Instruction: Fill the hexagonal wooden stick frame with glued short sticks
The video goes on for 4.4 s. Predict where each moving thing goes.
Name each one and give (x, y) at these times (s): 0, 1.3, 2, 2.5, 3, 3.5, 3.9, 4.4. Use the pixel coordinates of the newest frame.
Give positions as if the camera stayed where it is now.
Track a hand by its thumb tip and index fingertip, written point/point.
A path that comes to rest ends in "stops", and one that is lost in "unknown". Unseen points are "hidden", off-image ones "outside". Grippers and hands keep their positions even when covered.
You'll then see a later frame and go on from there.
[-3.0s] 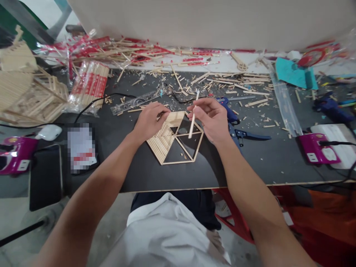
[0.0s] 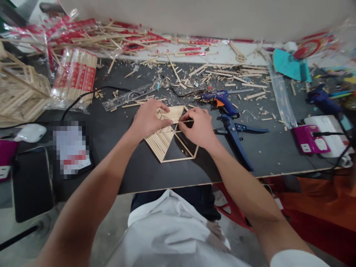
wooden stick: (181, 122) (181, 123) (181, 123) (182, 119) (180, 115) stops
left hand: (171, 121)/(167, 113) (170, 120)/(167, 112) (174, 123)/(174, 123) (171, 121)/(174, 124) (169, 118)/(173, 122) (169, 117)/(175, 120) stops
right hand: (179, 123)/(180, 123) (179, 123)/(180, 124) (179, 124)/(179, 123) (181, 120)/(182, 120) (180, 116)/(182, 119) stops

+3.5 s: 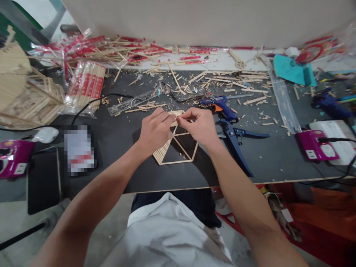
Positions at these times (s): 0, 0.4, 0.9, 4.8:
wooden stick: (178, 118) (177, 117) (177, 118) (192, 110)
left hand: (168, 121)/(174, 124) (168, 121)/(173, 124) (168, 121)/(173, 123) (170, 113)/(169, 115)

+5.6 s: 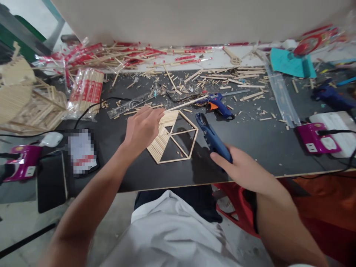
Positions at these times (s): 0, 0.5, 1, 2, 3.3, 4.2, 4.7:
wooden stick: (187, 103) (191, 107) (193, 113) (189, 112) hidden hidden hidden
blue cutting shears: (213, 139) (185, 133) (180, 133) (178, 133) (199, 136) (232, 135) (232, 135)
blue hot glue gun: (217, 104) (217, 104) (217, 104) (217, 104) (217, 104) (214, 102) (221, 93)
left hand: (162, 114)/(163, 113) (163, 118)/(166, 116) (165, 121)/(167, 123) (165, 121)/(168, 124) (158, 119)/(162, 120) (160, 120)/(161, 120) (158, 117)/(159, 117)
right hand: (211, 153)/(215, 158) (180, 148)/(185, 152) (177, 147)/(181, 151) (177, 147)/(180, 149) (199, 146)/(209, 145) (211, 109)/(223, 104) (216, 104)/(225, 97)

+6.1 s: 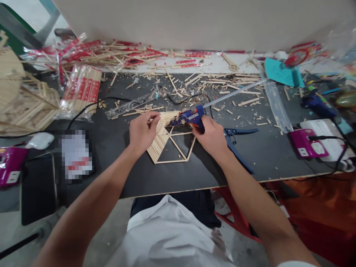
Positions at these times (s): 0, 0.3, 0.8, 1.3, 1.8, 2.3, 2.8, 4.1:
blue hot glue gun: (192, 118) (191, 118) (190, 119) (191, 119) (190, 119) (202, 115) (200, 116) (208, 112)
right hand: (194, 126)/(193, 120) (195, 126)/(192, 120) (194, 126)/(192, 121) (194, 127)/(192, 120) (194, 127)/(192, 120) (204, 124)/(203, 118) (204, 124)/(200, 118) (206, 121)/(209, 118)

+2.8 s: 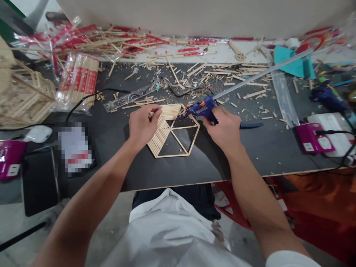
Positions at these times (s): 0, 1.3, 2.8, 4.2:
blue hot glue gun: (203, 108) (211, 104) (221, 104) (221, 104)
left hand: (159, 111)/(161, 109) (160, 112)/(161, 110) (160, 116)/(162, 117) (167, 125)/(166, 123)
right hand: (207, 117)/(203, 111) (209, 115)/(212, 111) (175, 119)/(173, 122) (173, 119)/(171, 120)

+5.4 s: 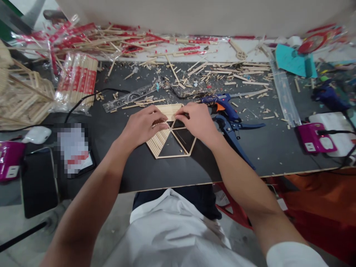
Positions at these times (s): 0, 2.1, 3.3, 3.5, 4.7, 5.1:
wooden stick: (172, 68) (172, 68) (170, 66) (175, 106) (178, 121) (178, 119)
left hand: (168, 125)/(166, 122) (149, 110)/(152, 108) (150, 108)/(151, 102) (153, 107)/(154, 98) (161, 118)/(163, 119) (163, 118)/(164, 119)
right hand: (177, 116)/(175, 117) (155, 203)/(137, 194) (182, 73)/(183, 80) (193, 108)/(192, 113) (190, 119)/(185, 124) (188, 118)/(184, 122)

